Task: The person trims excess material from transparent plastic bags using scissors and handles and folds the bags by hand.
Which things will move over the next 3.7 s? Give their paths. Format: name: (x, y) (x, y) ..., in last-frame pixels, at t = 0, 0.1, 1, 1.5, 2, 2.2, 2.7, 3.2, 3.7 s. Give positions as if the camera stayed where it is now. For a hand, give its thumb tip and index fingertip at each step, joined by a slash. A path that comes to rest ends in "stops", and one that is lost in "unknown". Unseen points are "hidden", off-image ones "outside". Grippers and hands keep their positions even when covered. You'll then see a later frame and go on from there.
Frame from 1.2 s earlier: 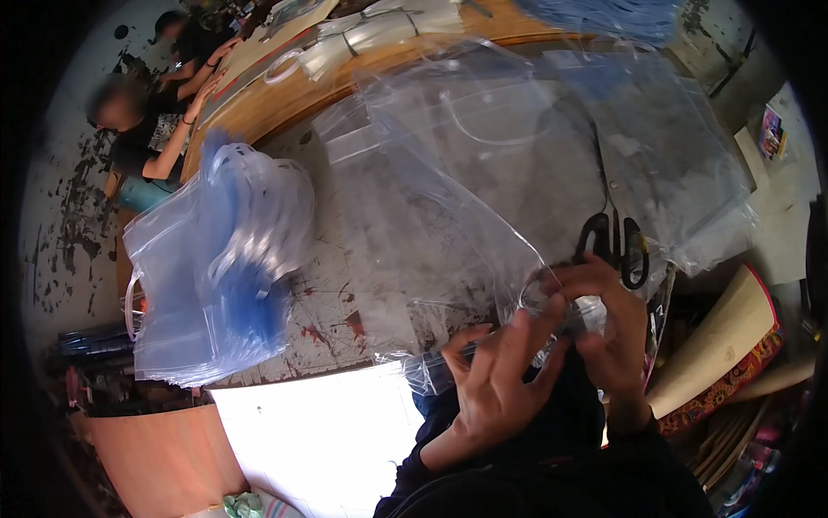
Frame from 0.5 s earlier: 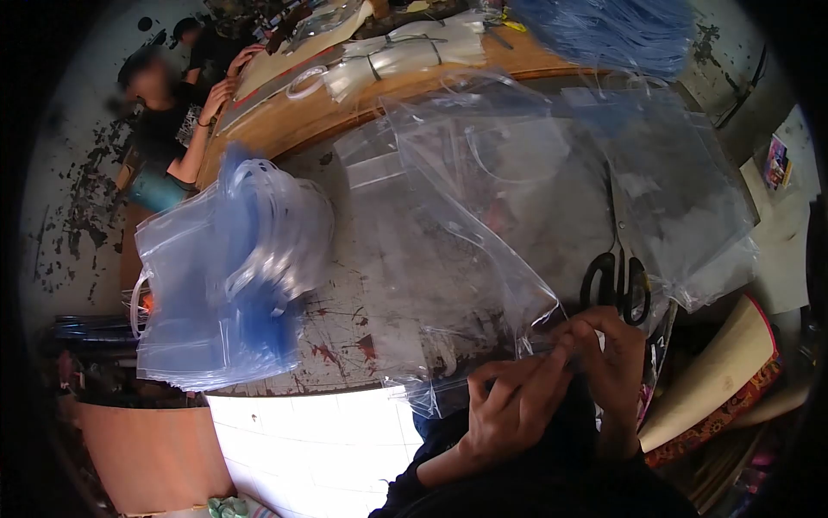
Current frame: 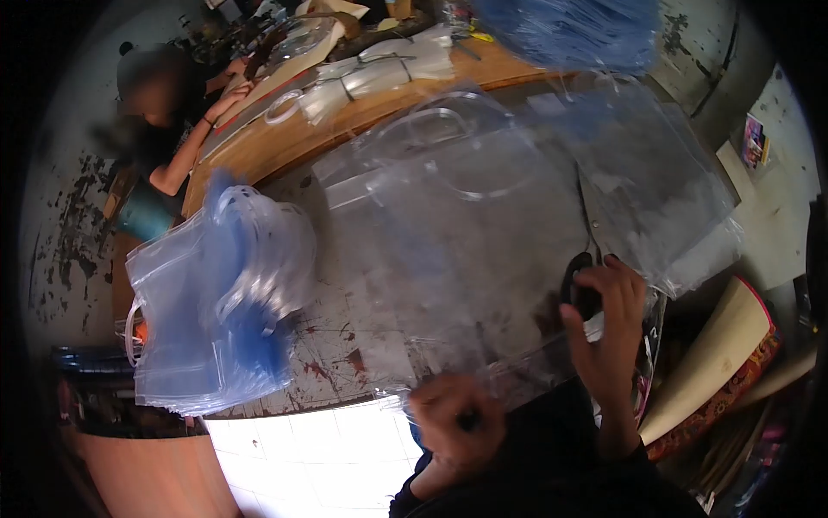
black-handled scissors: (593, 241) (583, 253) (632, 284) (641, 284) (640, 276) (644, 279) (636, 278) (640, 270) (644, 292)
transparent plastic bag with handles: (466, 265) (455, 261) (487, 251) (476, 257) (473, 262) (466, 264) (471, 263) (461, 264) (473, 267)
left hand: (483, 387)/(472, 381) (449, 402)/(431, 403) (539, 334)/(571, 290) (558, 308)/(588, 276) (558, 297)/(586, 274) (560, 297)/(590, 280) (542, 302)/(556, 292) (559, 294)/(578, 287) (547, 246)/(547, 218)
right hand: (560, 312)/(573, 288) (549, 321)/(564, 289) (642, 327)/(649, 277) (643, 357)/(639, 297) (606, 336)/(629, 290) (609, 330)/(631, 290) (604, 331)/(627, 290) (601, 335)/(630, 288) (613, 348)/(640, 306)

